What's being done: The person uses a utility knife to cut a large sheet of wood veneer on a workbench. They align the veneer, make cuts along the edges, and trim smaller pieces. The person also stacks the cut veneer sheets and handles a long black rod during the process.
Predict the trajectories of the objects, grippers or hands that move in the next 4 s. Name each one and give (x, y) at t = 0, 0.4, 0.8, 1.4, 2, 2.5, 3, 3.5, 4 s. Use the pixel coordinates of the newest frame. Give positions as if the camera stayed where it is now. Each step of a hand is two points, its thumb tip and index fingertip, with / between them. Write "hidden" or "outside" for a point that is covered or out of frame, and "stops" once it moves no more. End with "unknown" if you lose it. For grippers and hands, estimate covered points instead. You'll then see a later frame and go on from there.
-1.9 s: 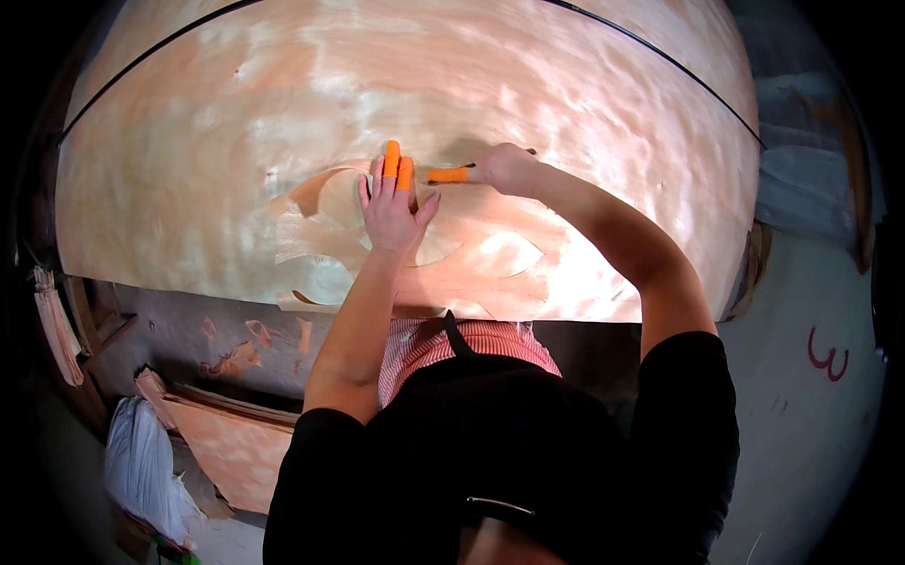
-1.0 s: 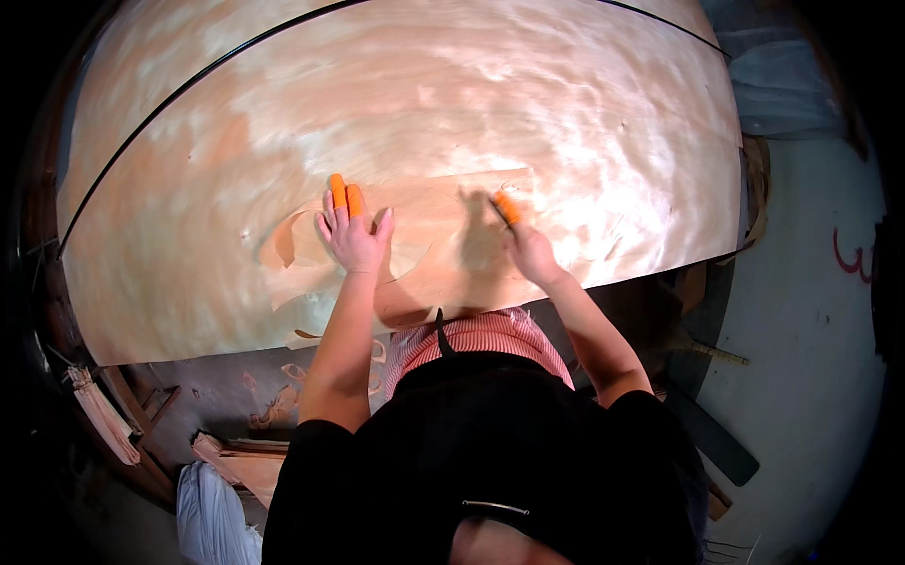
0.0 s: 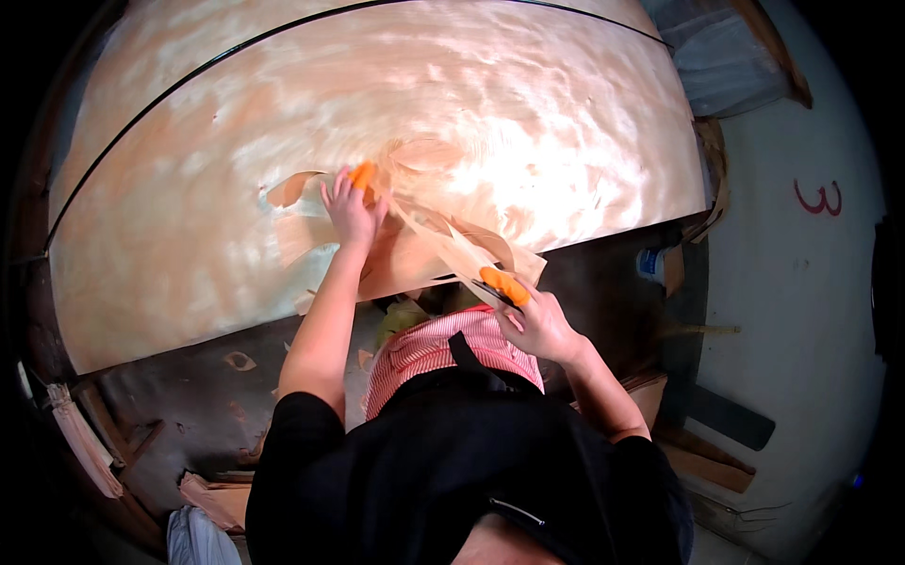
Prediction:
black utility knife: (501, 297) (500, 347) (477, 349) (431, 371) hidden hidden (400, 358) (446, 337) (508, 265)
small veneer piece with cut-out holes: (424, 251) (408, 307) (406, 316) (358, 309) (358, 309) (358, 309) (358, 309) hidden hidden
white tape strip: hidden hidden hidden hidden hidden hidden (106, 363) (413, 337) (479, 261)
left hand: (389, 193)/(366, 171) (381, 364)/(370, 347) (364, 430)/(352, 416) (225, 407)/(215, 396) unknown
right hand: (504, 310)/(500, 284) (507, 365)/(507, 347) (478, 365)/(482, 351) (430, 379)/(435, 369) (345, 374)/(353, 363) (376, 387)/(384, 380) (388, 373)/(389, 356) (425, 354)/(424, 345) (489, 274)/(486, 278)

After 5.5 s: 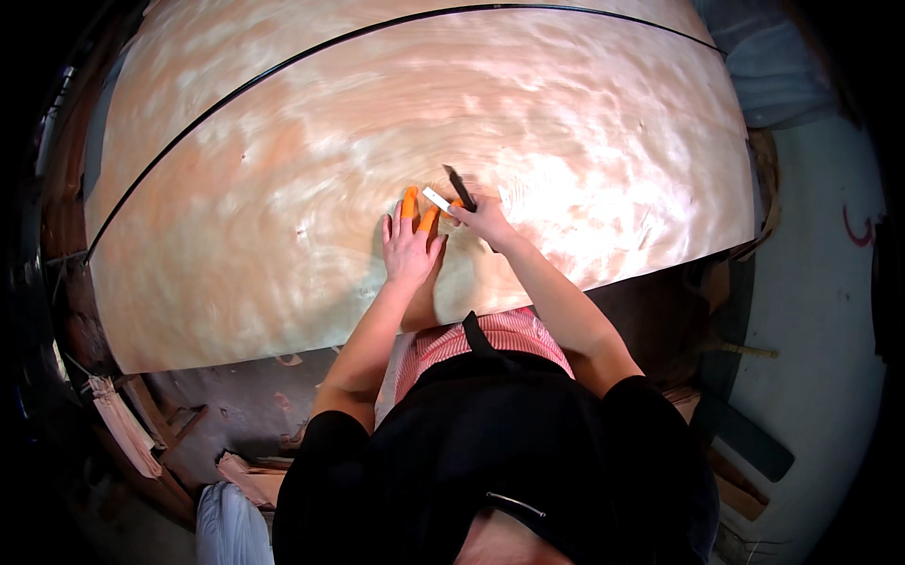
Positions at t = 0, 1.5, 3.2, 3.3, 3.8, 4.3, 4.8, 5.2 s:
black utility knife: (467, 201) (502, 211) (473, 287) (461, 291) (278, 341) (179, 368) (127, 322) (134, 323)
white tape strip: (440, 202) (484, 220) hidden hidden hidden (179, 374) (125, 325) (130, 319)
left hand: (440, 238)/(430, 213) (461, 216)/(458, 195) (328, 386)/(307, 373) (328, 392)/(309, 380) (281, 438)/(272, 432) (235, 459)/(240, 455) (198, 455)/(204, 453) (165, 432)/(168, 435)
right hand: (453, 212)/(457, 215) (487, 215)/(488, 224) (473, 287)/(461, 270) (465, 291)/(452, 276) (313, 360)/(313, 349) (182, 370)/(173, 365) (128, 325)/(124, 315) (133, 324)/(128, 308)

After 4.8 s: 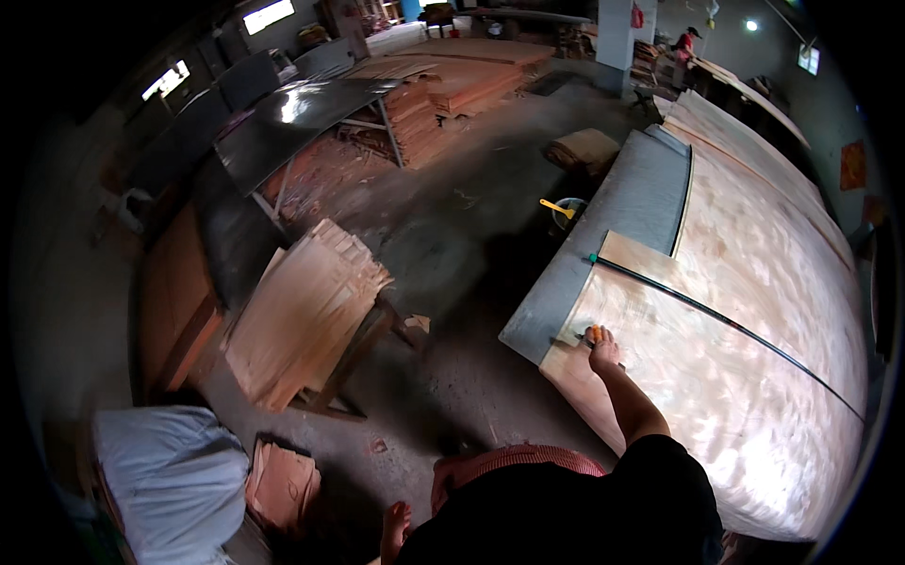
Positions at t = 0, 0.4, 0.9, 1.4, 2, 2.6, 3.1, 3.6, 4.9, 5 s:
black utility knife: (595, 343) (589, 351) (581, 357) (581, 351) (597, 259) (610, 373) (531, 425) (565, 360) (380, 521) (385, 515)
long black rod: (721, 318) (721, 318) (721, 318) (721, 318) (685, 305) (744, 358) (553, 323) (551, 326) (363, 478) (367, 472)
large veneer sheet: (707, 360) (707, 360) (707, 360) (707, 360) (694, 301) (698, 348) (673, 420) (698, 398) (564, 545) (574, 542)
left hand: (403, 499)/(409, 504) (359, 411)/(354, 415) (428, 296)/(427, 294) (565, 241)/(574, 235) (559, 282)/(555, 284) (535, 307)/(531, 307) (543, 321)/(533, 322) (536, 320)/(538, 328) (499, 397)/(501, 393) (507, 396)/(508, 390)
right hand: (597, 349)/(595, 332) (597, 354)/(608, 336) (582, 352)/(604, 344) (574, 342)/(601, 347) (604, 267)/(608, 264) (612, 363)/(614, 359) (533, 414)/(536, 414) (561, 342)/(563, 362) (386, 512)/(383, 507) (392, 504)/(390, 499)

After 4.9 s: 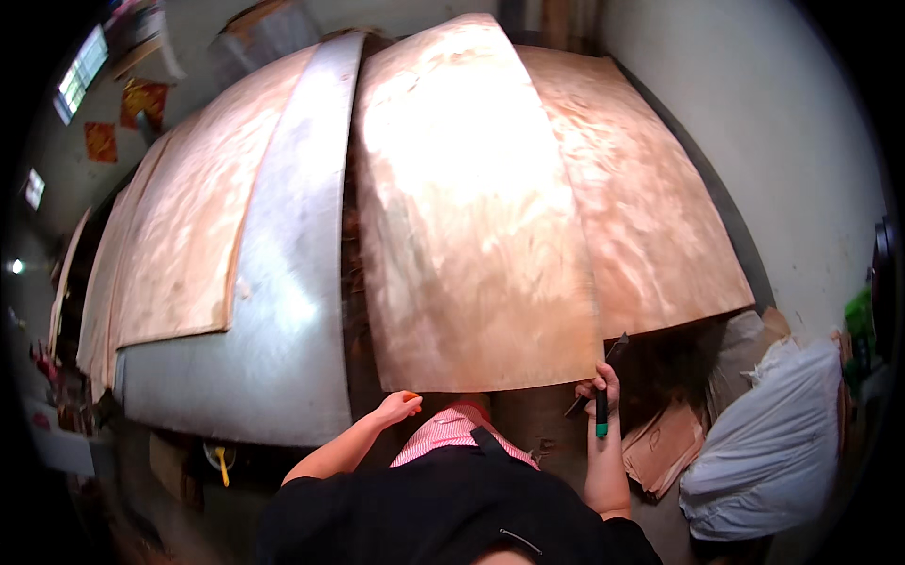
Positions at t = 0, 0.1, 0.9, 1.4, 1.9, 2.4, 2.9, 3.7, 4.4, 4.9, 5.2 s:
black utility knife: (614, 355) (605, 359) (622, 354) (623, 355) (628, 337) (634, 326) (639, 311) (650, 316) (633, 326) (642, 334) (636, 339)
long black rod: (601, 411) (593, 416) (609, 409) (609, 410) (619, 387) (631, 374) (636, 357) (644, 360) (616, 364) (620, 368) (611, 368)
large veneer sheet: (474, 219) (468, 216) (491, 224) (487, 223) (483, 207) (469, 199) (463, 233) (471, 249) (473, 265) (489, 297) (513, 313)
left hand: (422, 399)/(420, 401) (417, 395)/(414, 398) (399, 370)/(421, 372) (384, 377)/(390, 374) (407, 368)/(411, 368) (405, 361)/(413, 365) (421, 373)/(431, 374) (372, 379)/(381, 376) (366, 379)/(365, 383) (364, 388)/(361, 389) (370, 392)/(379, 397)
right hand: (603, 362)/(601, 369) (592, 367)/(589, 374) (601, 364)/(604, 368) (600, 364)/(603, 368) (611, 345)/(614, 346) (618, 331)/(624, 328) (628, 318)/(643, 303) (643, 326)/(656, 315) (626, 335)/(640, 322) (635, 343)/(650, 333) (629, 347)/(644, 337)

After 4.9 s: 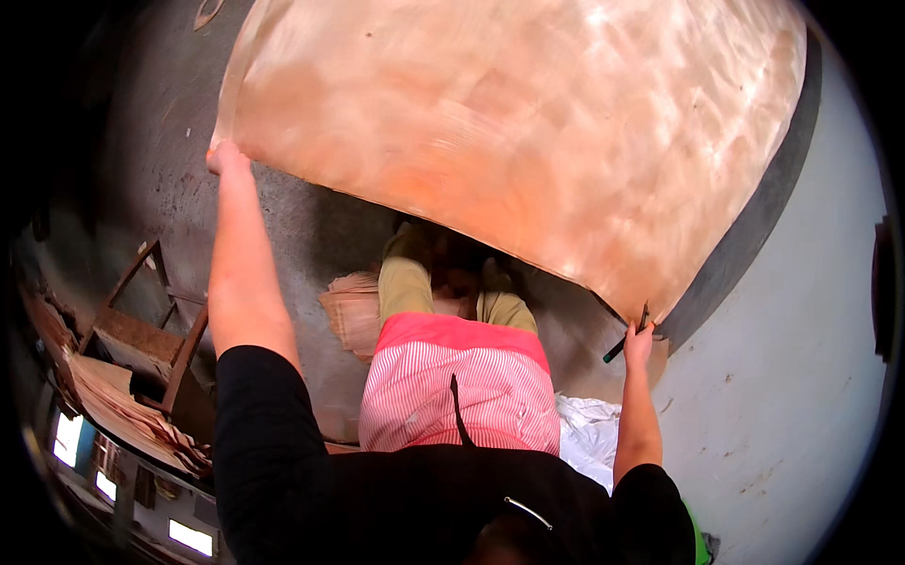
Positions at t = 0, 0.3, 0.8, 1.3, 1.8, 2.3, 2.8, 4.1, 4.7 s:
black utility knife: (642, 321) (632, 315) (606, 298) hidden hidden hidden hidden hidden hidden
long black rod: (615, 349) (606, 346) (588, 332) (588, 346) (701, 261) (752, 227) (773, 140) (628, 225) (602, 194)
large veneer sheet: (516, 92) (514, 117) (564, 136) (616, 98) (634, 54) (692, 80) outside stops
left hand: (226, 139)/(220, 138) (239, 168)/(251, 175) (423, 189)/(431, 188) (380, 181)/(383, 180) (398, 220)/(384, 222) (458, 259)/(441, 228) (323, 234)/(302, 203) (513, 412)/(507, 415) (491, 441)/(485, 442)
right hand: (632, 323)/(646, 324) (623, 318)/(638, 319) (604, 303)/(612, 305) (577, 363)/(574, 368) (598, 409)/(598, 415) (591, 398)/(591, 405) (541, 406)/(534, 404) (442, 498)/(448, 492) (428, 507)/(436, 501)

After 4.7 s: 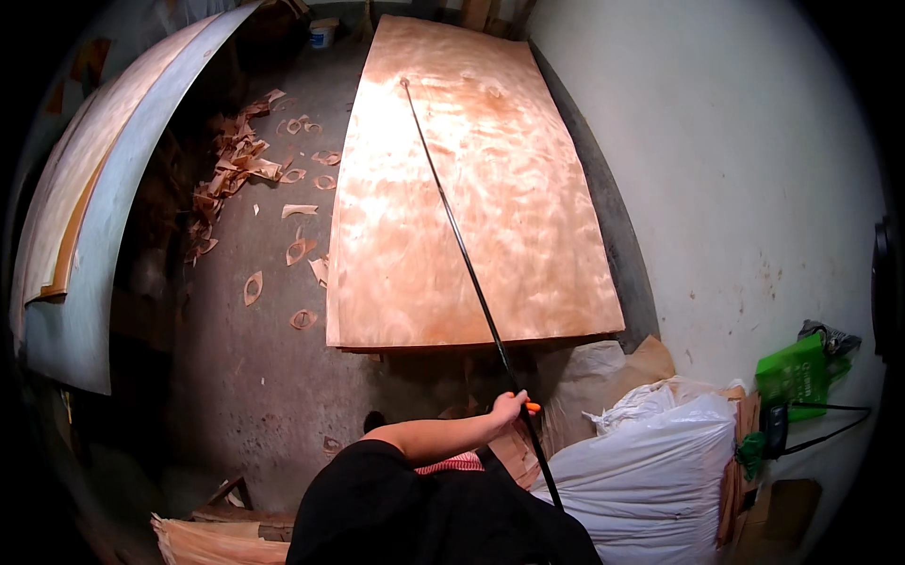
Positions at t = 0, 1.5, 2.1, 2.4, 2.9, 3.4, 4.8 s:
black utility knife: hidden (396, 366) (222, 192) (210, 208) (145, 205) (116, 195) (237, 162)
long black rod: (470, 268) (232, 206) (202, 145) (171, 125) (141, 122) (135, 120) (107, 104)
large veneer sheet: (85, 155) (85, 155) (85, 155) (85, 155) (50, 200) (53, 203) (96, 142)
left hand: (524, 389)/(526, 398) (277, 367)/(282, 362) (165, 332)/(170, 331) (114, 320)/(121, 320) (56, 289)/(64, 285) (75, 260)/(78, 260) (53, 278)/(59, 272)
right hand: (550, 501)/(556, 499) (388, 366)/(385, 369) (219, 175)/(207, 192) (210, 194)/(203, 215) (143, 195)/(145, 208) (117, 175)/(114, 190) (234, 155)/(229, 165)

